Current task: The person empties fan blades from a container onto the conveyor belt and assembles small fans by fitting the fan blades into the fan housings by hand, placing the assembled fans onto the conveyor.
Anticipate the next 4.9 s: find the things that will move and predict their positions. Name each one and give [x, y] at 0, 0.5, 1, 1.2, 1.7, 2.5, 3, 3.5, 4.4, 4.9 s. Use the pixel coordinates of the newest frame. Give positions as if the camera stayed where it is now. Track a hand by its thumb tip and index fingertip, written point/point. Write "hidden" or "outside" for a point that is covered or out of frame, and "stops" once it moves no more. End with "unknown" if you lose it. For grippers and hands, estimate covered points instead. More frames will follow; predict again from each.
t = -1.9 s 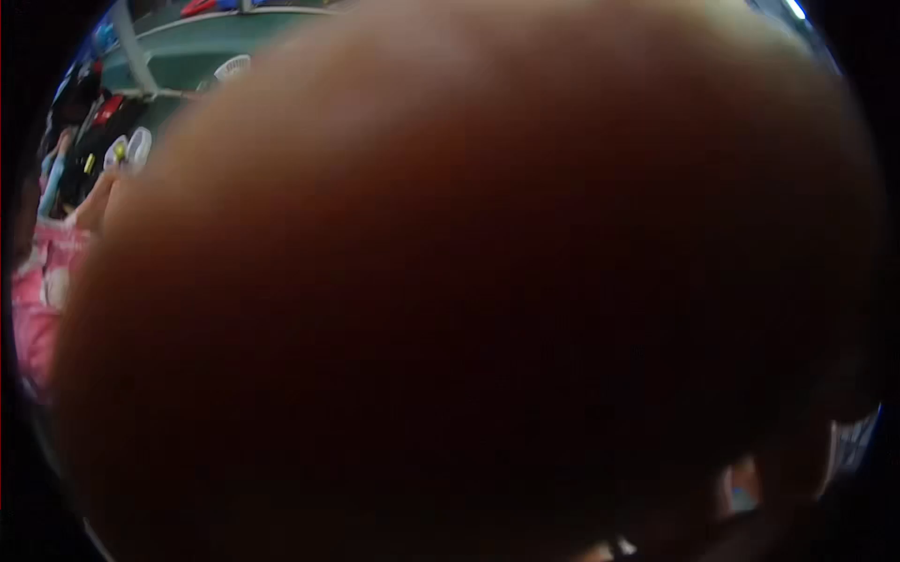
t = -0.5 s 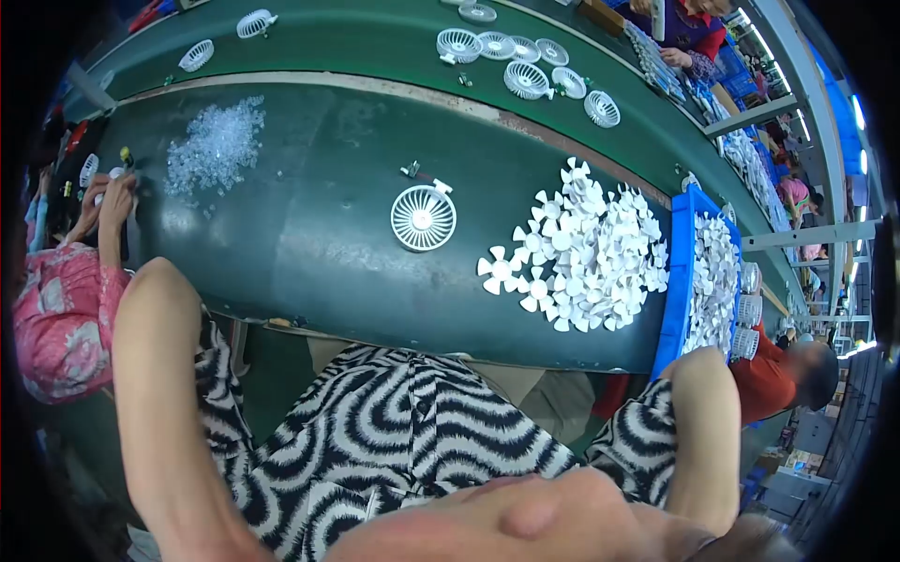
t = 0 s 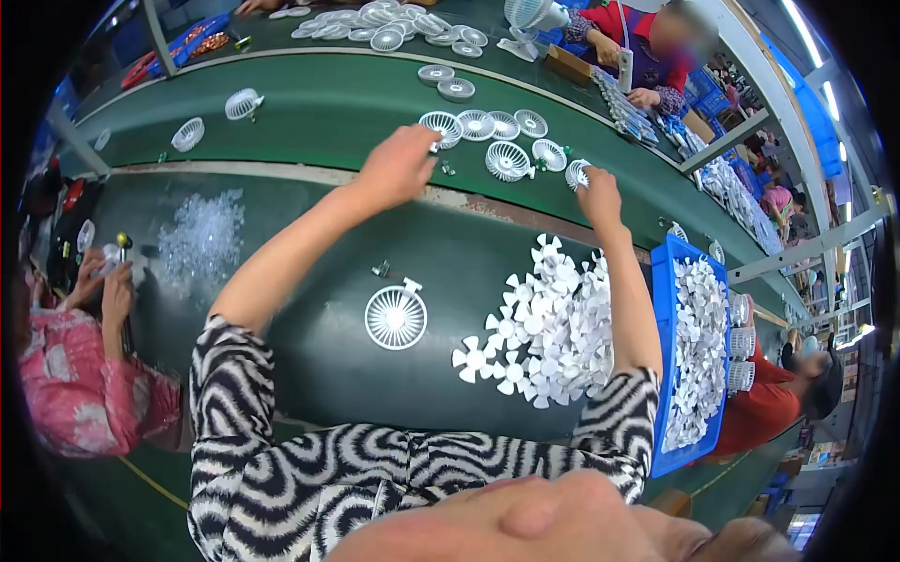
white fan housing: [395, 318] [395, 318] [395, 318] [395, 318] [397, 320] [399, 322] [389, 333] [414, 357] [505, 253] [505, 253]
white fan housing: [440, 131] [430, 138] [279, 248] [281, 252] stops
white fan housing: [508, 162] [520, 163] [397, 202] [336, 249] stops
white fan housing: [579, 176] [528, 191] [462, 212] [418, 236] [415, 242] [415, 242] [415, 242] [415, 242] [402, 308] [388, 300]
white fan blade: hidden hidden hidden hidden [574, 289] [382, 407] [365, 360] [400, 378] [503, 254] [503, 254]
white fan blade: hidden hidden hidden hidden hidden hidden hidden hidden [537, 254] [382, 345]
left hand: [425, 158]/[436, 139] [423, 157]/[430, 151] [280, 291]/[285, 264] [296, 310]/[297, 277] [416, 315]/[429, 312] [389, 286]/[409, 293] [405, 309]/[410, 296] [414, 309]/[409, 281] [381, 290]/[380, 278] [379, 271]/[396, 281]
right hand: [584, 186]/[585, 173] [542, 184]/[533, 170] [431, 219]/[428, 214] [400, 262]/[395, 247] [568, 266]/[574, 255] [424, 347]/[432, 327] [430, 323]/[440, 299] [438, 331]/[449, 328] [539, 251]/[545, 244] [415, 322]/[422, 298]

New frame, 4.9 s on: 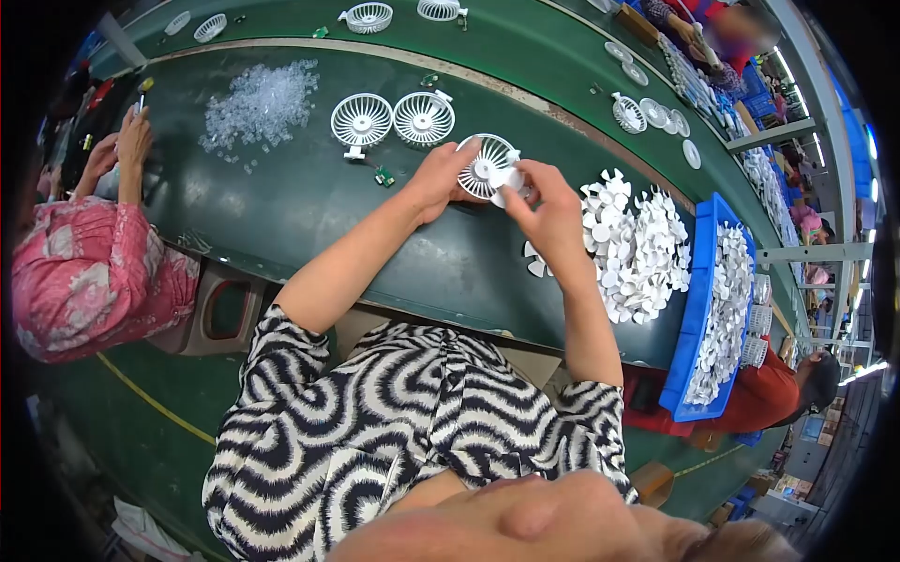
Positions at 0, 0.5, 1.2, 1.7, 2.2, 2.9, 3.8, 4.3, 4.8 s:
white fan housing: [485, 166] [489, 171] [561, 108] [661, 160] stops
white fan housing: [367, 17] [367, 17] [367, 17] [367, 17] [513, 62] [506, 144] stops
white fan housing: [439, 8] [439, 8] [439, 8] [439, 8] [439, 8] [552, 25] [527, 187] [500, 183] [506, 204]
white fan blade: [508, 181] [489, 169] [561, 108] [661, 160] stops
white fan blade: hidden hidden hidden hidden [614, 179] [625, 164] [517, 198] [497, 185] [500, 206]
left hand: [478, 139]/[487, 156] [492, 169]/[487, 157] [487, 166]/[478, 145] [472, 72]/[474, 49] [488, 101]/[492, 99] [533, 47]/[531, 26] [494, 161]/[510, 170] [498, 180]/[503, 180] [501, 200]/[497, 184]
right hand: [511, 190]/[523, 168] [502, 182]/[514, 154] [560, 124]/[558, 128] [514, 219]/[519, 203] [612, 189]/[622, 182] [620, 180]/[632, 168] [516, 219]/[533, 198] [496, 202]/[507, 180] [503, 215]/[515, 207]

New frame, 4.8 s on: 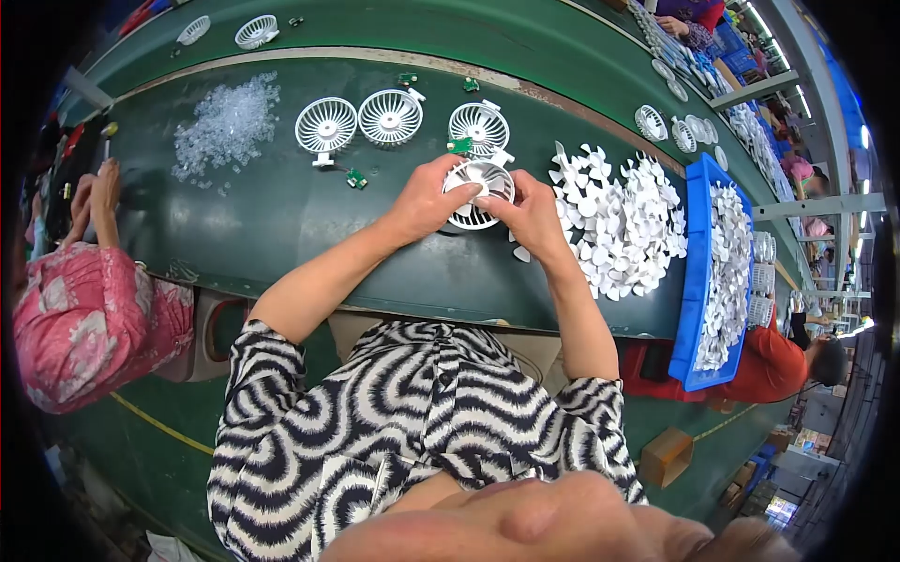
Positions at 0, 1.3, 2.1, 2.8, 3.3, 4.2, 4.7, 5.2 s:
white fan housing: [478, 129] [465, 161] [492, 141] [475, 146] [462, 143] [484, 163] [485, 160] [478, 181]
white fan housing: [477, 194] [527, 70] stops
white fan blade: [477, 194] [527, 70] stops
white fan blade: hidden hidden hidden [556, 168] [478, 210] [495, 204] [489, 159] [478, 182]
left hand: [477, 188]/[472, 171] [439, 166]/[433, 147] [447, 134]/[481, 153] [454, 141]/[456, 127] [449, 137]/[455, 128] [465, 159]/[465, 156] [466, 161]/[465, 164] [471, 175]/[468, 164]
right hand: [482, 202]/[494, 192] [498, 220]/[501, 187] [481, 220]/[465, 189] [530, 166]/[539, 145] [472, 241]/[481, 196] [471, 227]/[477, 199] [469, 183]/[475, 156] [473, 189]/[480, 180]

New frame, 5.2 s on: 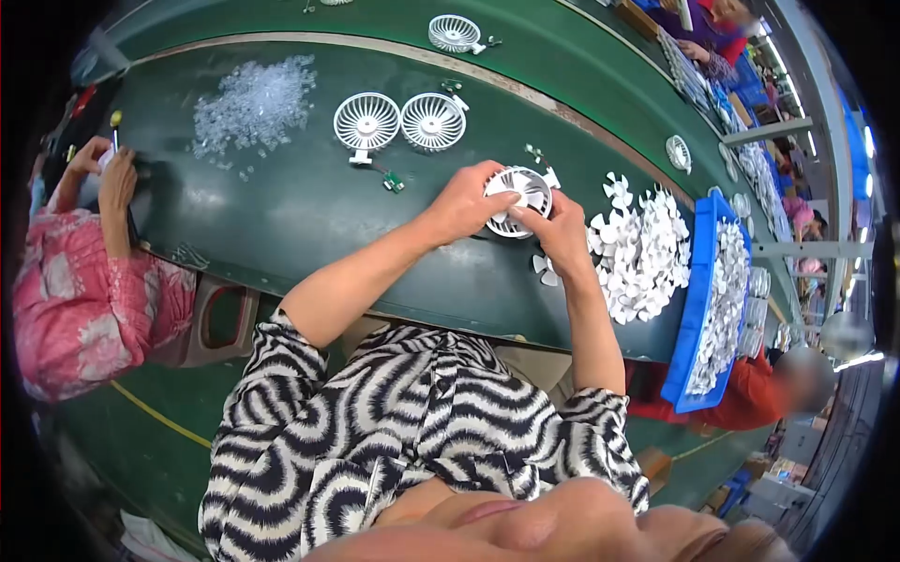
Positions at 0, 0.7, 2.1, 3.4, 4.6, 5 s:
white fan housing: [432, 121] [432, 121] [432, 121] [432, 121] [459, 142] [478, 159]
white fan housing: [516, 201] [722, 154] stops
white fan housing: [454, 34] [454, 34] [520, 108] [512, 199] [658, 151] [658, 151]
white fan blade: [516, 201] [697, 124] [697, 124] [697, 124] hidden hidden
white fan blade: hidden [543, 231] [628, 229] [525, 207] [658, 151] [658, 151]
left hand: [517, 197]/[511, 184] [500, 178]/[501, 171] [530, 95]/[527, 102] [509, 189]/[504, 174] [477, 167]/[479, 152] [460, 152]/[456, 131]
right hand: [516, 210]/[520, 200] [521, 233]/[520, 204] [523, 238]/[535, 213] [510, 200]/[515, 190] [620, 174]/[620, 165] [569, 282]/[573, 259]

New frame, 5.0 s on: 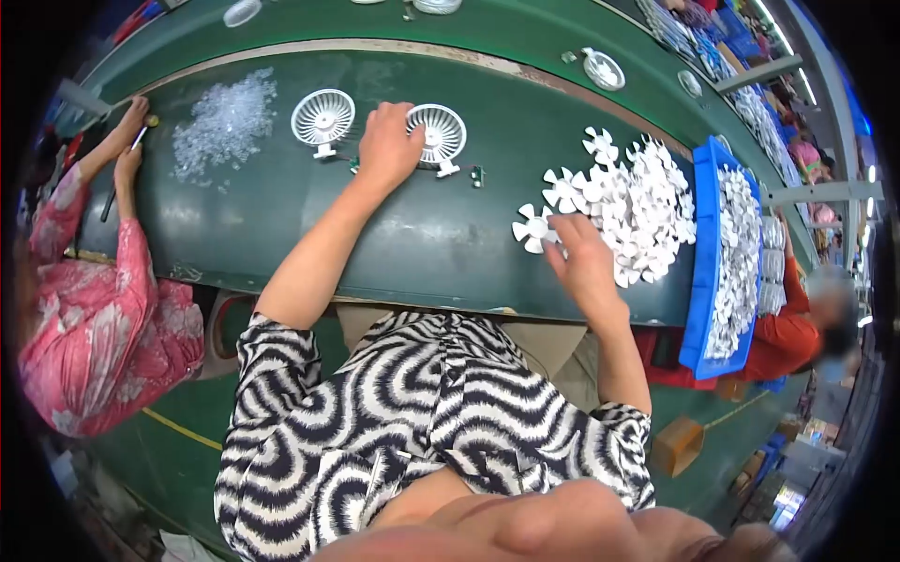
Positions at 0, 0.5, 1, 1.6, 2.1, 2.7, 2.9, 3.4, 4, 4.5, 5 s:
white fan housing: [435, 133] [438, 118] [444, 134] [455, 146] [451, 155] [578, 39] stops
white fan housing: [436, 4] [436, 4] [436, 4] [436, 4] [436, 4] [436, 4] outside [461, 63] [434, 135] [445, 121] [470, 139]
white fan blade: [536, 228] [506, 213] [480, 205] [454, 145] [453, 154] [574, 40] stops
white fan blade: hidden hidden hidden hidden hidden hidden hidden hidden [595, 120] [519, 176] [477, 142]
left hand: [418, 130]/[412, 111] [430, 115]/[432, 115] [444, 126]/[447, 123] [462, 139]/[467, 141] [466, 152]/[461, 138] [456, 144]/[452, 128] [456, 147]/[454, 130] [418, 96]/[439, 106] [451, 129]/[457, 122] [433, 112]/[443, 115] [441, 113]/[458, 126]
right hand: [551, 245]/[552, 220] [518, 222]/[512, 205] [489, 219]/[487, 192] [459, 162]/[468, 137] [472, 164]/[487, 143] [578, 45]/[583, 31] [540, 33]/[543, 21] [488, 126]/[482, 116] [571, 131]/[570, 111] [500, 180]/[505, 157] [463, 152]/[471, 128]

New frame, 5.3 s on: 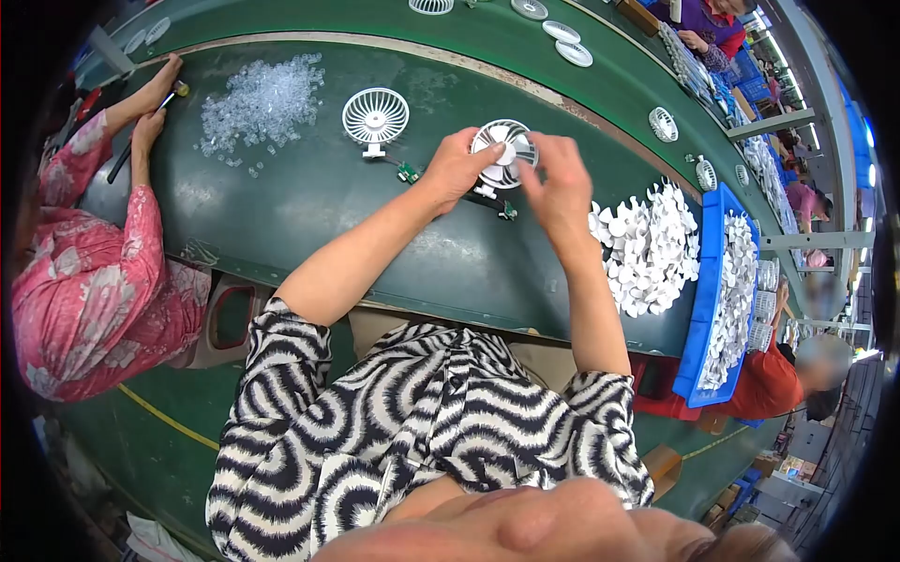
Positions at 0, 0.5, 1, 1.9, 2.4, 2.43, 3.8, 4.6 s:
white fan housing: [503, 153] [507, 166] [623, 103] stops
white fan housing: [430, 4] [430, 4] [430, 4] [506, 17] [466, 22] [475, 25] [524, 166] [527, 184]
white fan blade: [503, 153] [506, 166] [623, 103] stops
white fan blade: hidden hidden [593, 222] [531, 217] [537, 219] [536, 219] [526, 170] [519, 184]
left hand: [504, 146]/[504, 141] [509, 162]/[505, 152] [500, 161]/[498, 152] [518, 25]/outside [484, 2]/[476, 8] [488, 4]/[487, 13] [508, 141]/[520, 156] [519, 177]/[515, 167]
right hand: [516, 168]/[529, 141] [529, 167]/[533, 167] [595, 236]/[587, 209] [543, 216]/[548, 204] [547, 217]/[552, 207] [547, 218]/[552, 208] [525, 191]/[539, 171] [526, 191]/[528, 186]

